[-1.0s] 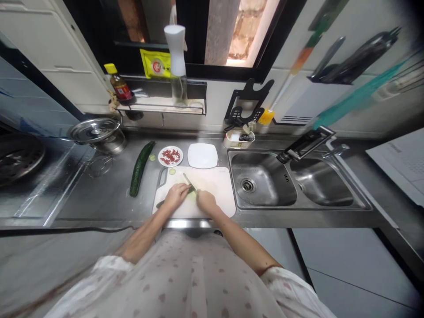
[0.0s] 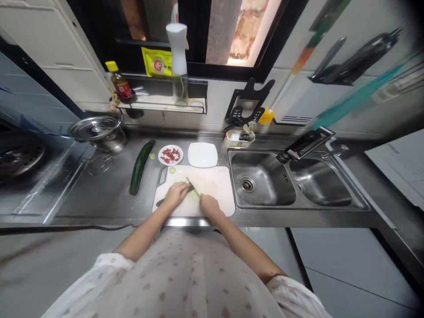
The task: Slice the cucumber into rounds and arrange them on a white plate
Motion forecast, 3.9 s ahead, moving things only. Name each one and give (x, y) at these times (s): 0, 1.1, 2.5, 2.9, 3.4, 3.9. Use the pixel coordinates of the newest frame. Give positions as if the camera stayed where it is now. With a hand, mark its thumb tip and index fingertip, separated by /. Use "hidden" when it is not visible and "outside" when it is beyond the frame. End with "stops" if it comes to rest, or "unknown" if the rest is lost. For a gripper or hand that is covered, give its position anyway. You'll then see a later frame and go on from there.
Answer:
kitchen knife: (195, 189) (194, 188) (195, 189) (200, 196) (202, 199) (206, 195)
right hand: (203, 199)/(201, 199) (204, 199)/(201, 199) (204, 200)/(201, 200) (209, 208)/(206, 207) (212, 211)/(209, 211) (214, 206)/(214, 201)

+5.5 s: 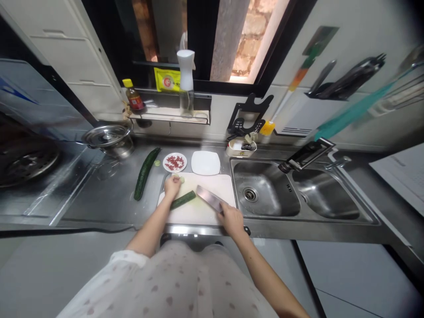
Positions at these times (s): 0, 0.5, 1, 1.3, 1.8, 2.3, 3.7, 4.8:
kitchen knife: (212, 201) (213, 199) (213, 196) (213, 194) (204, 193) (199, 193) (202, 202) (198, 195)
right hand: (219, 212)/(220, 205) (221, 212)/(222, 206) (221, 207)/(220, 205) (219, 206)/(219, 206) (209, 202)/(210, 206) (205, 202)/(206, 204) (210, 211)/(209, 213) (206, 205)/(205, 206)

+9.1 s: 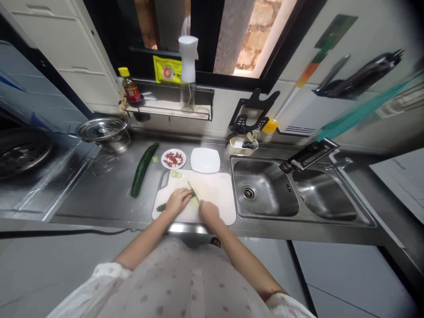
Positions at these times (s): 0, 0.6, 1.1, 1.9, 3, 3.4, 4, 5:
kitchen knife: (195, 193) (196, 196) (194, 193) (197, 197) (201, 205) (203, 206) (207, 198) (210, 204)
left hand: (191, 195)/(194, 192) (191, 195)/(194, 193) (191, 195)/(194, 193) (191, 195)/(194, 193) (191, 195)/(193, 192) (191, 195)/(193, 192) (190, 195)/(190, 190) (201, 194)/(201, 192)
right hand: (203, 206)/(201, 206) (204, 206)/(202, 207) (203, 205)/(201, 205) (204, 208)/(203, 209) (209, 216)/(207, 216) (210, 216)/(208, 217) (216, 208)/(215, 208) (215, 212)/(216, 201)

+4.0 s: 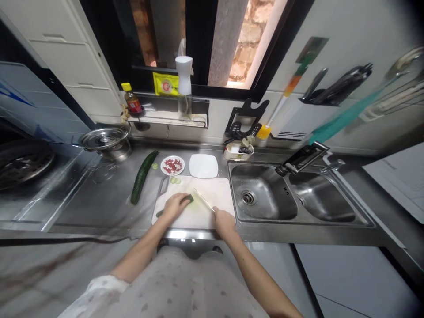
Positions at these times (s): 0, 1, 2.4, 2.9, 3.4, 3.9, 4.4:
kitchen knife: (206, 202) (209, 208) (211, 202) (210, 201) (209, 201) (207, 201) (199, 197)
cucumber slice: hidden (199, 200) (181, 181) stops
left hand: (189, 200)/(189, 195) (200, 199)/(199, 196) (179, 180)/(178, 179) (180, 182)/(179, 181) (178, 185)/(178, 183) (181, 197)/(182, 196) (187, 199)/(189, 197)
right hand: (215, 212)/(214, 213) (214, 216)/(215, 205) (222, 215)/(222, 207) (220, 213)/(221, 206) (218, 212)/(218, 208) (215, 209)/(215, 207) (206, 205)/(206, 209)

